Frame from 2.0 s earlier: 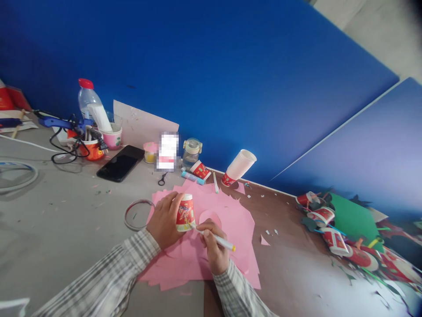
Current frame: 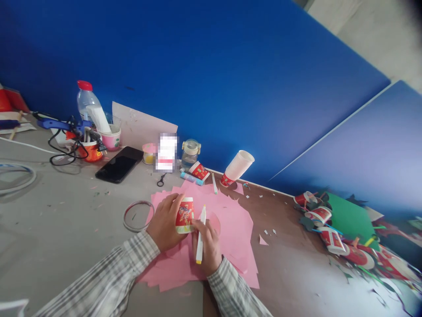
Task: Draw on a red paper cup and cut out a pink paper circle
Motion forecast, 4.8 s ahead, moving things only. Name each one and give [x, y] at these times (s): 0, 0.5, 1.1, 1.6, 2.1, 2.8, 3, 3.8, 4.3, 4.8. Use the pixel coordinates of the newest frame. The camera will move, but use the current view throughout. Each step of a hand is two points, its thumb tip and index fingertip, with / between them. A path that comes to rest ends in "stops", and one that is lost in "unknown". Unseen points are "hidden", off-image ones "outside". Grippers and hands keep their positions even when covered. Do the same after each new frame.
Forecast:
white marker with yellow end: [201, 235] [209, 233] [209, 233] [209, 235] [211, 228] [213, 225] [212, 228] [211, 231] [213, 228] [209, 227]
left hand: [192, 225]/[185, 194] [196, 228]/[187, 192] [189, 221]/[185, 193] [186, 220]/[183, 193] [193, 227]/[183, 191] [193, 226]/[183, 194] [195, 233]/[185, 193] [195, 237]/[183, 193] [194, 228]/[186, 194] [194, 226]/[186, 193]
right hand: [194, 233]/[191, 221] [203, 229]/[200, 225] [204, 229]/[200, 224] [202, 228]/[200, 225] [201, 227]/[206, 215] [204, 225]/[208, 213] [205, 227]/[205, 215] [204, 227]/[203, 218] [206, 225]/[207, 214] [200, 226]/[203, 214]

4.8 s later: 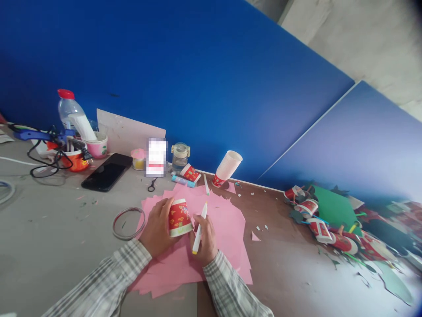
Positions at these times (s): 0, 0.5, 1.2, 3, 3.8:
white marker with yellow end: [200, 229] [203, 228] [194, 232] [207, 226] [190, 236]
right hand: [192, 229]/[193, 217] [194, 230]/[196, 216] [187, 233]/[186, 220] [204, 222]/[195, 217] [186, 235]/[179, 225]

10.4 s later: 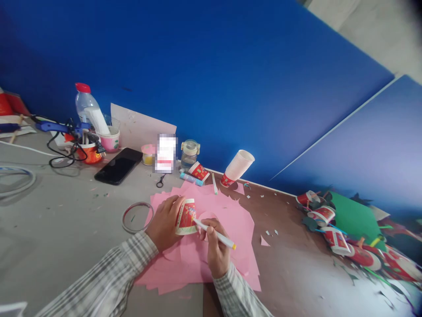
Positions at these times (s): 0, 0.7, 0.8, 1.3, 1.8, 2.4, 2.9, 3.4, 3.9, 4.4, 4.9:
right hand: [212, 226]/[201, 224] [209, 226]/[199, 225] [209, 226]/[199, 226] [218, 226]/[206, 225] [212, 229]/[200, 229] [206, 232]/[197, 230] [205, 233]/[197, 231] [204, 233]/[196, 230] [205, 233]/[197, 233] [209, 228]/[200, 228] [210, 228]/[201, 228]

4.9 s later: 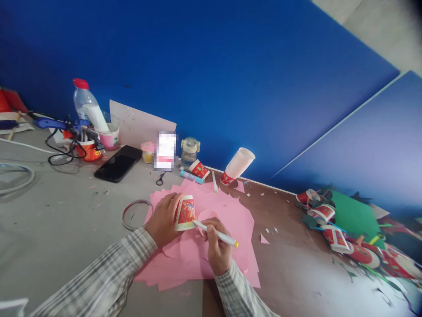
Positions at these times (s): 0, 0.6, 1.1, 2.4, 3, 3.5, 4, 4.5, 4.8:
red paper cup: [185, 213] [186, 213] [185, 213] [185, 210] [184, 209] [177, 210] [173, 210] stops
white marker with yellow end: [216, 232] [217, 233] [216, 232] hidden [224, 222] [233, 222] [234, 219] [226, 215] [217, 221]
yellow marker cap: hidden hidden hidden hidden hidden [160, 200] [158, 196] [157, 192] [167, 206]
left hand: [191, 224]/[185, 194] [191, 224]/[185, 194] [191, 224]/[185, 194] [192, 224]/[185, 192] [186, 230]/[179, 189] [168, 202]/[169, 187] unknown

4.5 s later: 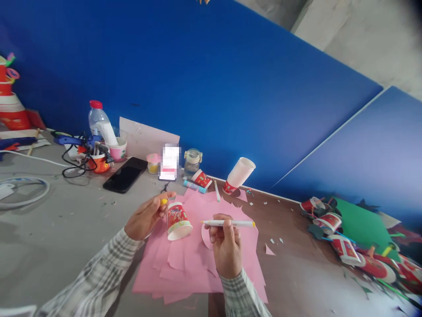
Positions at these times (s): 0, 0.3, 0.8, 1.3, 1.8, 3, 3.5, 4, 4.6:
white marker with yellow end: [229, 224] [221, 230] [216, 233] [220, 231] [218, 230] [216, 252] [231, 211] [187, 187] [179, 192]
yellow marker cap: [164, 202] [173, 215] [172, 215] [161, 205] [178, 223] [190, 243] [221, 231] [202, 215] [187, 203]
left hand: [160, 199]/[171, 197] [170, 213]/[172, 211] [170, 209]/[173, 213] [166, 209]/[168, 201] [176, 219]/[181, 221] [188, 234]/[199, 235] [179, 232]/[173, 196] [178, 242]/[174, 204] [182, 242]/[178, 203]
right hand: [230, 220]/[215, 218] [218, 228]/[208, 222] [211, 233]/[204, 224] [217, 230]/[208, 222] [217, 231]/[207, 225] [205, 252]/[196, 244] [230, 207]/[220, 220] [196, 178]/[196, 175] [220, 180]/[221, 176]

